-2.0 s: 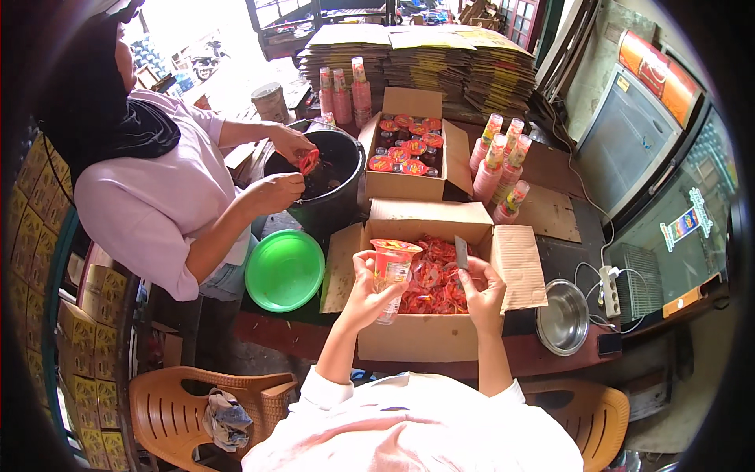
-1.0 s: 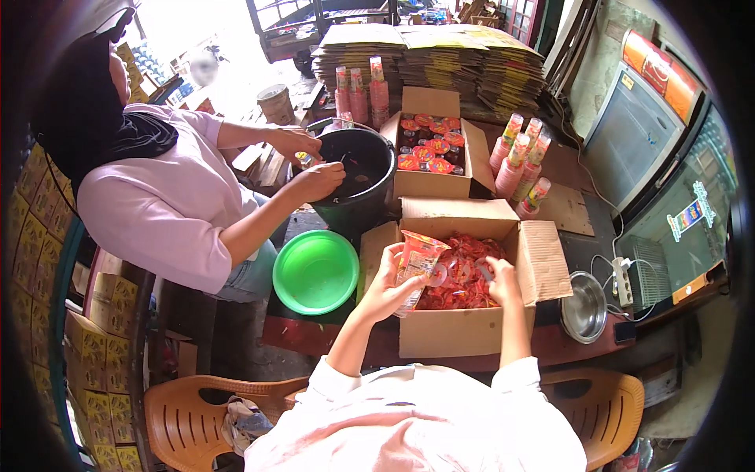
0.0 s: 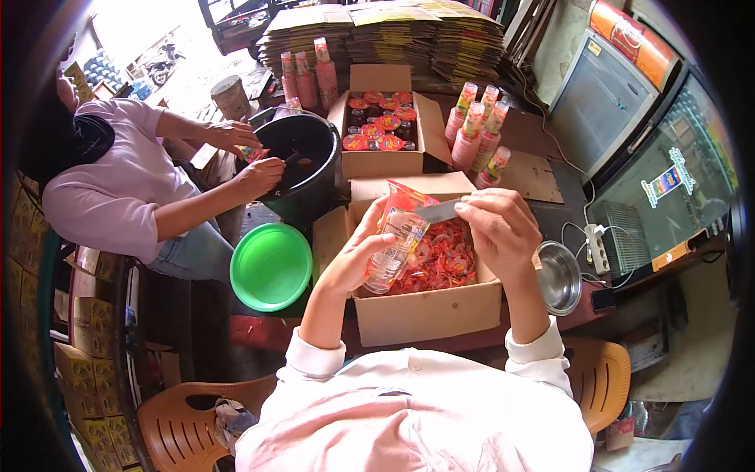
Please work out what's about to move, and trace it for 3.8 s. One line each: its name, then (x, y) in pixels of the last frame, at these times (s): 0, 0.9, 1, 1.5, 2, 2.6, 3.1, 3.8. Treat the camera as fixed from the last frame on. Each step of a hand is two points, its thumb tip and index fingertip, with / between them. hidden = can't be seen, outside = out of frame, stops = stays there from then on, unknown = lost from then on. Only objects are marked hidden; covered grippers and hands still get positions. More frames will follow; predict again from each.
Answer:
clear printed plastic cup with red top: (398, 236) (427, 243) (430, 249) (425, 246) (425, 248) (430, 250) (435, 246) (435, 244)
flat metal blade: (439, 211) (457, 215) (450, 214) (467, 226) (457, 224) stops
left hand: (390, 238)/(393, 198) (417, 241)/(438, 214) (423, 244)/(439, 219) (417, 241)/(435, 213) (423, 241)/(435, 217) (429, 244)/(430, 222) (441, 243)/(441, 217) (444, 244)/(443, 217)
right hand: (469, 211)/(465, 209) (481, 217)/(482, 209) (476, 219)/(477, 209) (491, 221)/(491, 220) (477, 229)/(480, 219) stops

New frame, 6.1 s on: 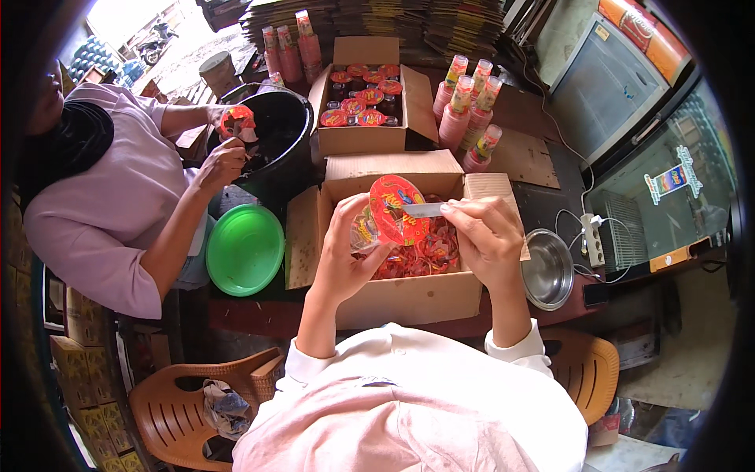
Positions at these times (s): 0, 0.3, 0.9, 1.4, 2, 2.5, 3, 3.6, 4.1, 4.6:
clear printed plastic cup with red top: (383, 219) (387, 222) (392, 221) (392, 222) (393, 221) (393, 222) (392, 222) (401, 234) (400, 247) (406, 231)
left hand: (387, 242)/(370, 199) (390, 253)/(379, 202) (388, 249)/(380, 195) (392, 247)/(378, 197) (393, 250)/(380, 199) (396, 251)/(384, 203) (397, 251)/(386, 204) (408, 265)/(401, 218) (408, 279)/(407, 227) (407, 266)/(402, 213)
right hand: (457, 218)/(449, 210) (444, 217)/(434, 202) (439, 214)/(427, 188) (435, 213)/(425, 186) (440, 202)/(433, 179) (445, 202)/(436, 176) (437, 205)/(433, 176) (436, 211)/(430, 184) (439, 217)/(428, 191) (444, 215)/(433, 184)

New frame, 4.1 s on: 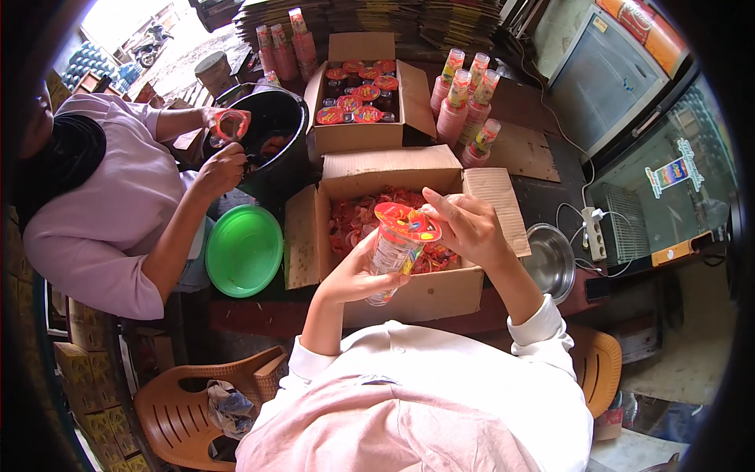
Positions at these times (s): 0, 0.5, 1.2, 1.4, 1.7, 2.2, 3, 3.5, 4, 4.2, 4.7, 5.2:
clear printed plastic cup with red top: (398, 247) (403, 230) (408, 231) (409, 231) (416, 229) (416, 224) (421, 241) (419, 257) (417, 222) stops
flat metal blade: (420, 214) (433, 204) (440, 207) (442, 208) (445, 209) (450, 202) hidden hidden (447, 196) stops
left hand: (406, 279)/(405, 226) (405, 266)/(399, 212) (416, 257)/(398, 216) (417, 257)/(401, 216) (426, 259)/(415, 216) (425, 255)/(413, 213) (430, 278)/(428, 226) (422, 288)/(443, 265) (437, 252)/(420, 209) (431, 241)/(409, 206) (435, 254)/(423, 213) (431, 259)/(420, 205)
right hand: (437, 216)/(425, 190) (442, 213)/(429, 183) (446, 219)/(434, 191) (446, 215)/(440, 193) (450, 213)/(445, 188) (464, 206)/(453, 176) (453, 213)/(448, 183) (445, 217)/(442, 188) (455, 203)/(445, 170) (455, 205)/(448, 172) (459, 201)/(454, 176) (464, 200)/(455, 171)

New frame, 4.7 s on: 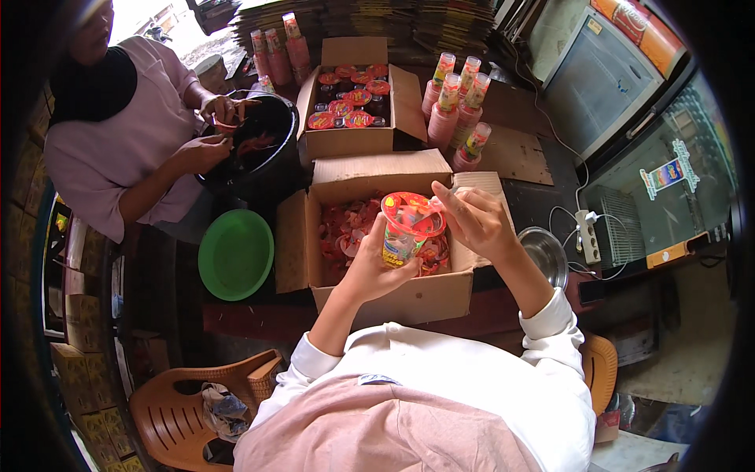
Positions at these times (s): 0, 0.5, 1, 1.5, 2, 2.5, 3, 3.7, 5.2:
clear printed plastic cup with red top: (406, 229) (403, 228) (406, 239) (401, 241) (397, 239) (392, 239) (393, 254) (393, 243) (396, 240)
flat metal blade: (431, 208) (430, 204) (429, 198) (428, 192) (421, 167) (409, 201) (418, 183) (396, 201) (418, 231)
left hand: (420, 258)/(408, 217) (417, 263)/(406, 209) (418, 277)/(419, 240) (412, 277)/(415, 236) (400, 275)/(394, 219) (403, 270)/(396, 221) (395, 283)/(396, 244) (400, 273)/(394, 230) (404, 268)/(390, 227)
right hand: (444, 205)/(437, 180) (449, 204)/(438, 175) (443, 207)/(433, 179) (440, 200)/(443, 167) (434, 201)/(428, 186) (418, 217)/(425, 210) (432, 195)/(439, 191) (410, 227)/(416, 216) (443, 228)/(434, 201)

